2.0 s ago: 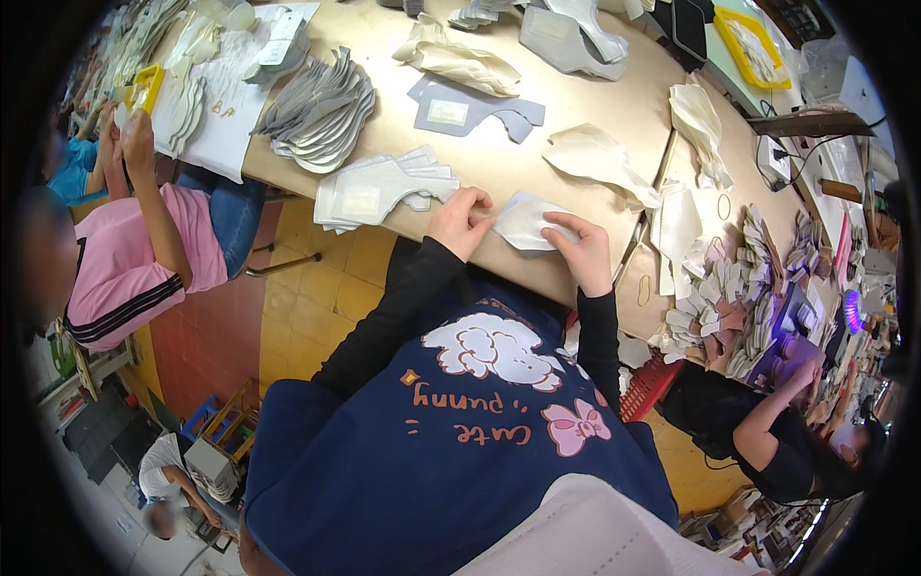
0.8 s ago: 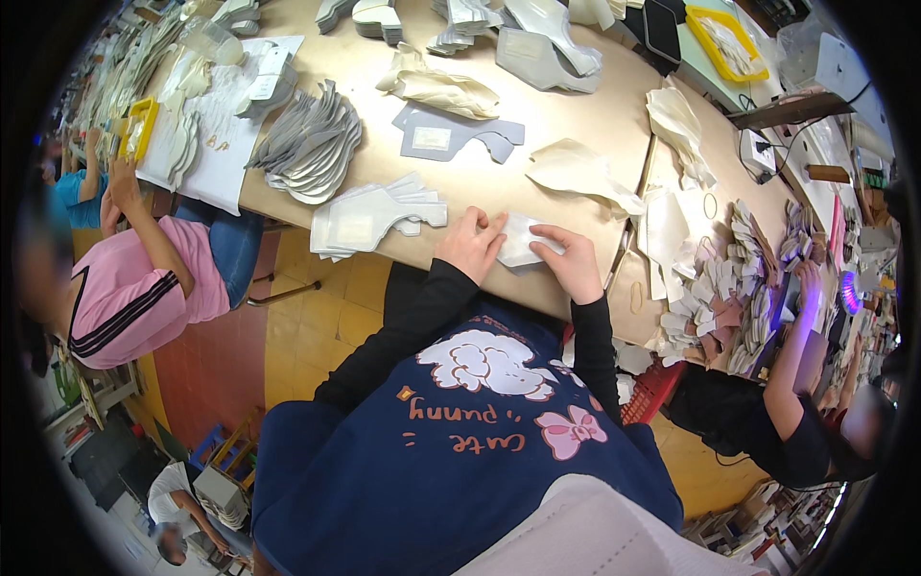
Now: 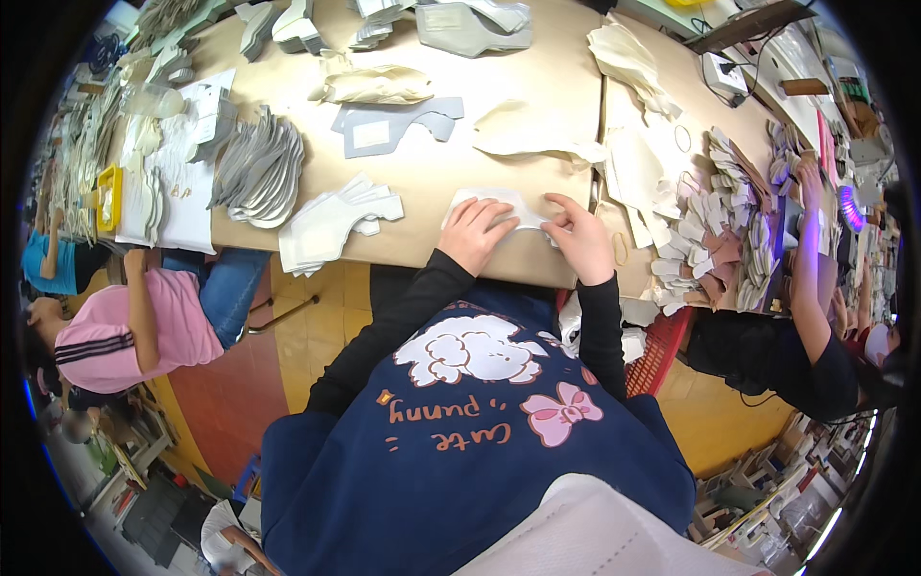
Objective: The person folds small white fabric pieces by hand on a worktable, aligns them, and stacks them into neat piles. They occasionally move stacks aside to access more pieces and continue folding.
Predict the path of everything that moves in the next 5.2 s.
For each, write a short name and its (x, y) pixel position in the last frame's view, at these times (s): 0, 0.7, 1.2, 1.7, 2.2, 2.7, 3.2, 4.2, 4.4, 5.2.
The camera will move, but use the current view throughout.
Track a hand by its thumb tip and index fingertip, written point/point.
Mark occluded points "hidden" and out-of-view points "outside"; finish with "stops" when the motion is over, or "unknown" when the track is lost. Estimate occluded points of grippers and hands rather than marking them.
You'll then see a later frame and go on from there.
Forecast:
white-lined gray fabric piece: (504, 206) (520, 212) (486, 207) (491, 209) (488, 207) (507, 209) (480, 211) (491, 214) (487, 228) (327, 232)
left hand: (499, 234)/(515, 218) (503, 230)/(522, 210) (532, 233)/(545, 216) (550, 228)/(551, 219) (524, 228)/(540, 191) (485, 235)/(493, 196) (444, 216)/(466, 191) (492, 222)/(499, 192) (479, 222)/(483, 199) (394, 146)/(390, 116)
right hand: (547, 227)/(550, 198) (566, 238)/(574, 217) (561, 250)/(569, 240) (558, 251)/(563, 242) (537, 256)/(569, 220) (519, 245)/(547, 200) (486, 227)/(508, 177) (520, 199)/(517, 163) (540, 193)/(550, 159) (544, 192)/(543, 170)

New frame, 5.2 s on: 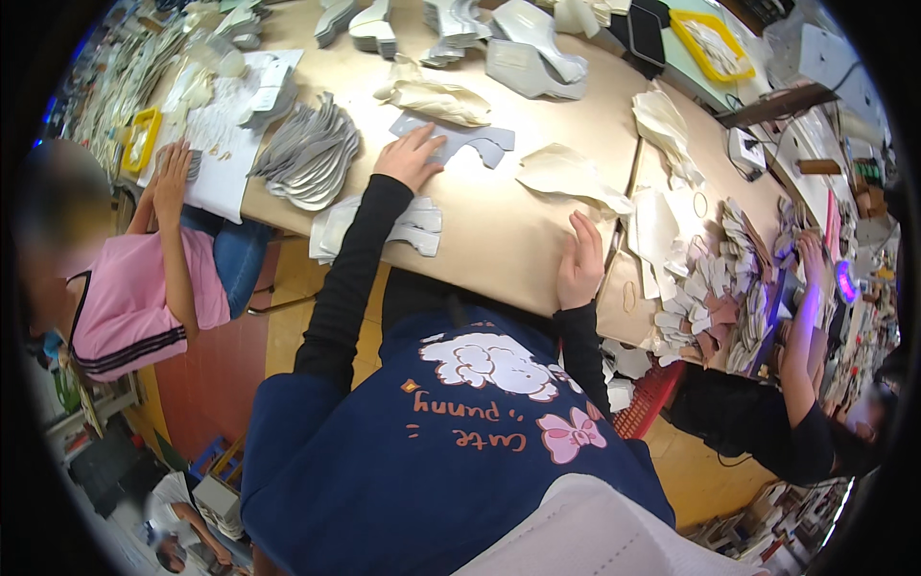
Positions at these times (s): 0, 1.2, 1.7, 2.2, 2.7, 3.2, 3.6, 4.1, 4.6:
gray fabric piece with white patch: (455, 140) (522, 227) stops
thin white fabric piece: hidden (575, 184) (557, 220) (559, 224) (560, 222) (558, 224) (556, 240) (555, 243) (704, 343)
left hand: (439, 167)/(442, 139) (521, 237)/(531, 220) (537, 250)/(543, 219) (536, 250)/(541, 225) (531, 249)/(538, 222) (531, 252)/(537, 227) (527, 252)/(532, 228) (521, 237)/(535, 234) (558, 172)/(551, 163)
right hand: (570, 238)/(573, 218) (576, 218)/(576, 204) (541, 235)/(546, 231) (544, 241)/(544, 241) (544, 241)/(544, 234) (544, 242)/(544, 238) (574, 231)/(585, 222) (536, 267)/(544, 261) (742, 357)/(745, 350)

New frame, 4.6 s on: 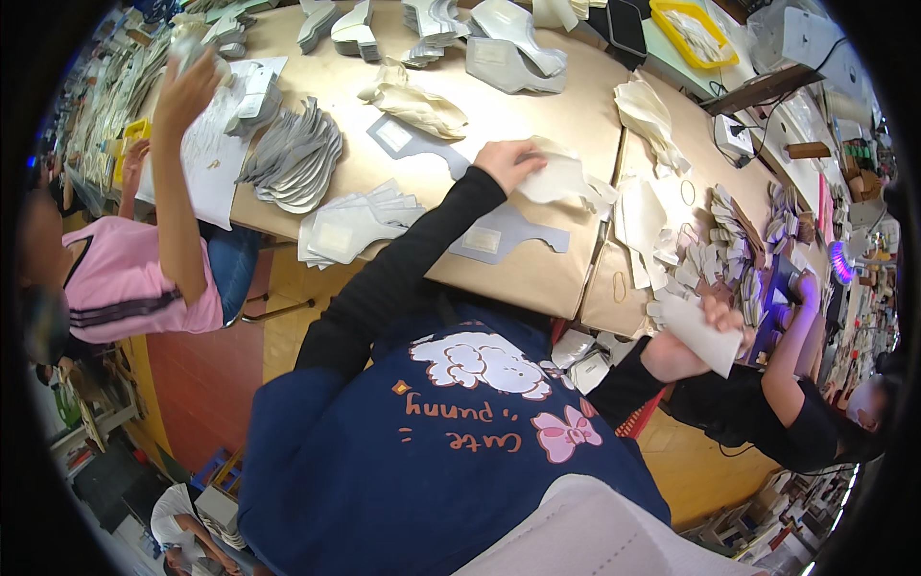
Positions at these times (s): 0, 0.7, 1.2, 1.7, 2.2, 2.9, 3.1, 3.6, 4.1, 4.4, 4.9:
gray fabric piece with white patch: (504, 233) (504, 233) (504, 233) (465, 222) (483, 218) (490, 220) (485, 230) stops
thin white fabric piece: (696, 330) (498, 273) (491, 254) (509, 235) (515, 252) (506, 249) (503, 246) (496, 242) stops
left hand: (541, 165)/(534, 157) (482, 259)/(464, 246) (472, 249)/(461, 242) (472, 252)/(476, 226) (483, 249)/(488, 232) (474, 237)/(475, 226) (458, 239)/(459, 221) (456, 244)/(458, 218) (456, 244)/(458, 218) (459, 245)/(463, 223) (461, 251)/(479, 228)
right hand: (737, 341)/(740, 334) (520, 264)/(516, 260) (499, 260)/(492, 237) (524, 243)/(516, 218) (529, 262)/(520, 236) (520, 259)/(511, 236) (519, 254)/(511, 232) (510, 250)/(502, 231) stops

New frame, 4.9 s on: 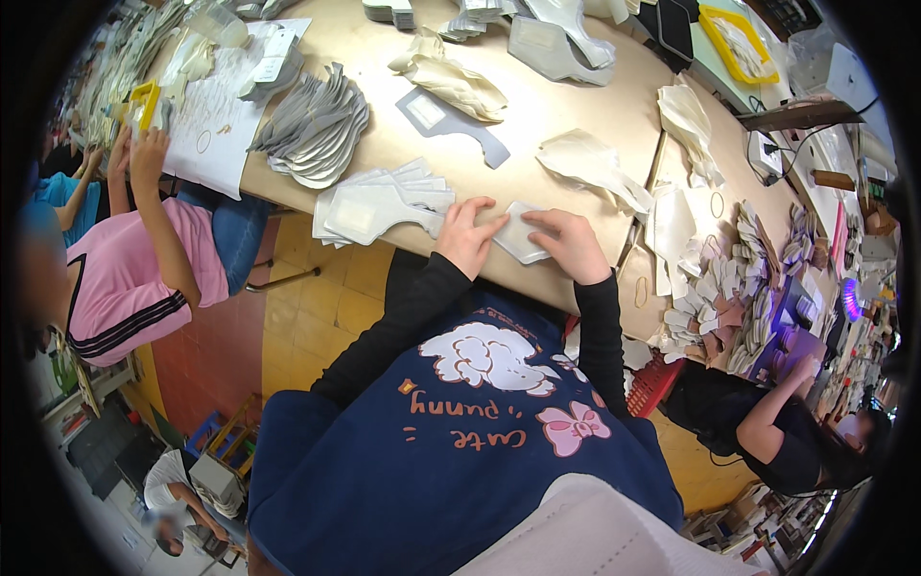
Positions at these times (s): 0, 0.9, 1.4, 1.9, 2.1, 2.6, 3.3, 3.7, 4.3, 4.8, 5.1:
gray fabric piece with white patch: (518, 225) (551, 228) (563, 240) (561, 245) (531, 228) (536, 230) (532, 235) (543, 223) (375, 202) hidden hidden
thin white fabric piece: (521, 235) (551, 238) (562, 241) (560, 246) (529, 227) (535, 230) (534, 235) (543, 223) (375, 203) (385, 208) (385, 208)
gray fabric piece with white patch: (449, 121) (449, 121) (449, 121) (449, 121) (449, 121) (449, 121) (449, 121) (449, 121) (449, 121) (456, 126) (466, 141)
bunch of cream fabric pieces: (450, 81) (450, 81) (450, 81) (450, 81) (450, 81) (450, 81) (450, 81) (450, 81) (450, 81) (450, 81) (462, 105)
left hand: (486, 237)/(506, 216) (521, 253)/(536, 229) (532, 253)/(561, 239) (529, 253)/(559, 238) (544, 269)/(571, 255) (557, 282)/(583, 262) (513, 228)/(519, 190) (512, 209)/(519, 184) (353, 166)/(350, 145) (442, 130)/(409, 93) (440, 138)/(421, 113)
right hand: (535, 239)/(528, 216) (582, 262)/(579, 249) (601, 278)/(611, 257) (572, 302)/(593, 273) (573, 302)/(590, 274) (575, 293)/(601, 265) (516, 256)/(536, 213) (487, 275)/(498, 240) (508, 266)/(510, 239) (577, 231)/(589, 208) (583, 176)/(588, 166)

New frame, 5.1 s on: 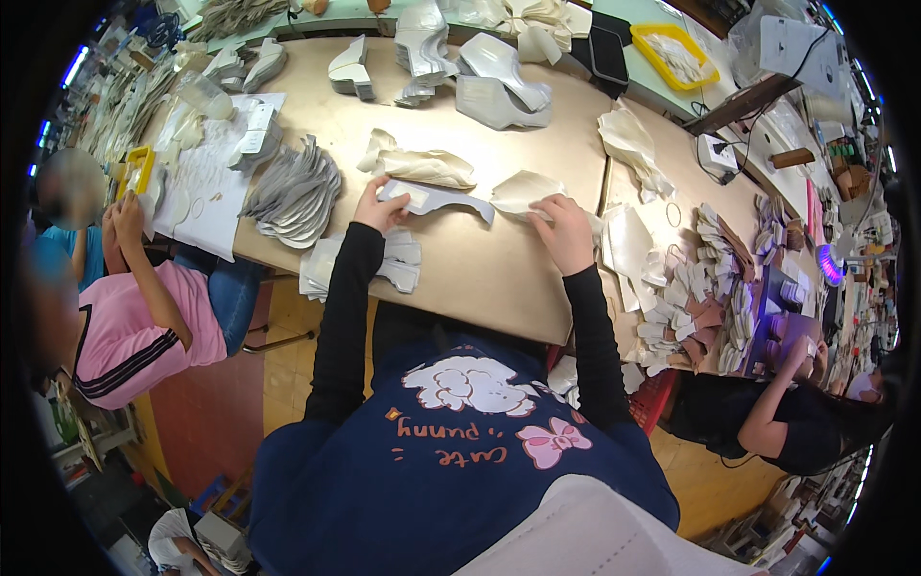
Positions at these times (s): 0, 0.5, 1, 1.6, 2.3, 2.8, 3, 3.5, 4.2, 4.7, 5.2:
gray fabric piece with white patch: (429, 197) (466, 250) (499, 291) (499, 281) stops
bunch of cream fabric pieces: (422, 164) (439, 204) (440, 222) (440, 222) (440, 222) (458, 221) (446, 208) (393, 132) (347, 142) (382, 129) (379, 130)
thin cream fabric piece: (535, 194) (589, 220) (584, 235) (538, 254) (557, 188) (539, 198) (539, 198) (539, 198) hidden hidden hidden
glossy cream fabric piece: hidden hidden (522, 269) (526, 265) (533, 258) (533, 258) (533, 258) (533, 258) (447, 122) (410, 130) hidden
clear film scrap: hidden hidden hidden (491, 264) (450, 281) (573, 330) (566, 391) hidden hidden hidden hidden
left hand: (406, 197)/(388, 176) (445, 268)/(419, 201) (486, 296)/(489, 238) (489, 265)/(502, 255) (441, 271)/(450, 258) (465, 244)/(470, 213) (439, 218)/(447, 197) (386, 144)/(392, 117) (406, 136)/(403, 129) (385, 149)/(382, 134) (435, 200)/(444, 190)
right hand: (535, 213)/(540, 202) (606, 214)/(599, 212) (588, 242)/(586, 239) (573, 251)/(565, 247) (581, 219)/(587, 208) (585, 320)/(584, 313) (585, 383)/(580, 377) (617, 331)/(618, 321) (613, 347)/(612, 340) (613, 338)/(612, 330) (603, 315)/(599, 298)

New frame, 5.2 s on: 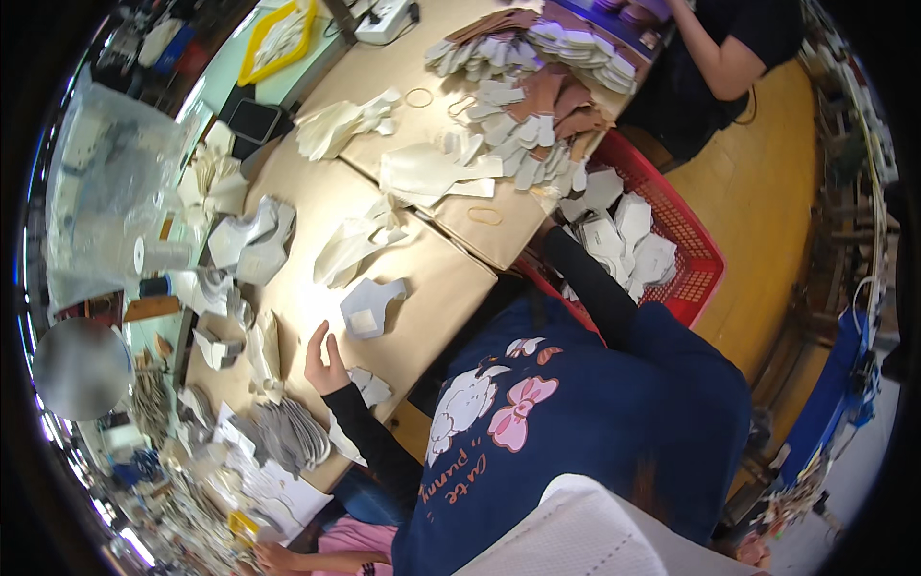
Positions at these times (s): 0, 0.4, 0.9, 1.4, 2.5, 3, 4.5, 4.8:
gray fabric piece with white patch: (370, 307) (370, 307) (370, 307) (370, 303) (424, 296) (391, 324) stops
thin white fabric piece: hidden hidden hidden (349, 246) (348, 258) (438, 292) (404, 327) (406, 326)
left hand: (329, 337)/(323, 325) (324, 351)/(322, 341) (344, 358)/(341, 349) (390, 338)/(375, 323) (400, 293)/(381, 276) (401, 321)/(387, 300) (396, 351)/(396, 350) (400, 350)/(396, 348)
right hand: (522, 191)/(504, 189) (532, 207)/(531, 205) (522, 166)/(517, 160) (566, 183)/(558, 177) (354, 239)/(350, 234) (432, 263)/(421, 253) (416, 319)/(400, 314) (419, 317)/(402, 314)

